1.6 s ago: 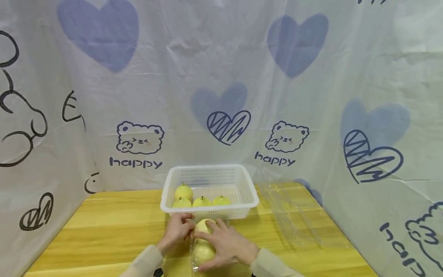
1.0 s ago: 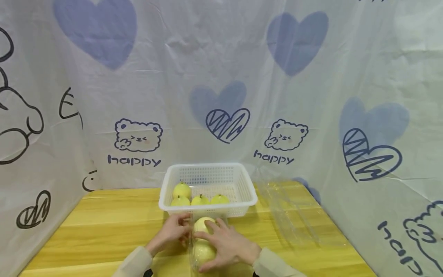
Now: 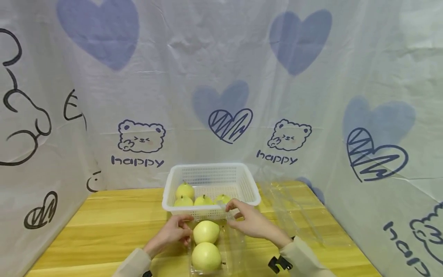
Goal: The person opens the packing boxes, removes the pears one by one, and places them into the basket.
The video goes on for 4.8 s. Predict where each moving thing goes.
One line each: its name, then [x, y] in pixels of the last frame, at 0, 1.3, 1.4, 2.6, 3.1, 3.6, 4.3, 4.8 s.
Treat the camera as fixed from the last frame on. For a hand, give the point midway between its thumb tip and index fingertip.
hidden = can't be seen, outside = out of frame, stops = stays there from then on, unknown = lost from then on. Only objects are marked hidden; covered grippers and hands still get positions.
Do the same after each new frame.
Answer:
yellow pear: [206, 257] [206, 257] [206, 257] [211, 251] [212, 249] [206, 227] [192, 180] [195, 179]
left hand: [193, 221] [192, 223] [192, 223] [214, 246] [216, 242] [210, 222] [195, 173] [201, 175]
right hand: [224, 213] [251, 223] [247, 221] [238, 201] stops

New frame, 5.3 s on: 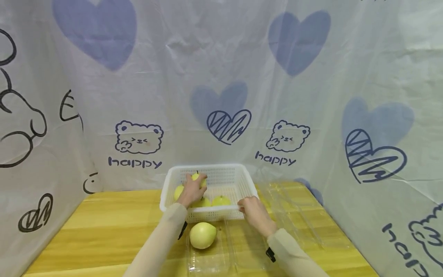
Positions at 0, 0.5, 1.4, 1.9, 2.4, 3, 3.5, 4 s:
yellow pear: [199, 182] [202, 186] [202, 192] stops
left hand: [206, 178] [210, 183] [206, 186] [202, 187] [191, 197] [171, 196] [166, 199] [166, 200]
right hand: [237, 205] [237, 205] [236, 205] [236, 205] [237, 205] [232, 207] [210, 225] [200, 230]

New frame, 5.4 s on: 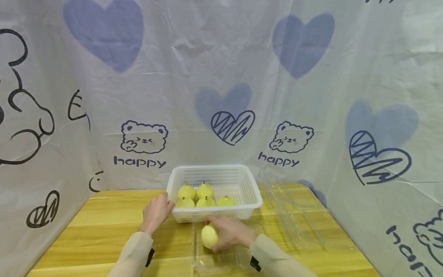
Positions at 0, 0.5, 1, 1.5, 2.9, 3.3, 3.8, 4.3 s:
yellow pear: [211, 236] [213, 225] [224, 198] [239, 189] [235, 197] [235, 198] [236, 199] hidden
right hand: [208, 232] [209, 222] [220, 195] [233, 186] [232, 193] [234, 196] [232, 193] [231, 192]

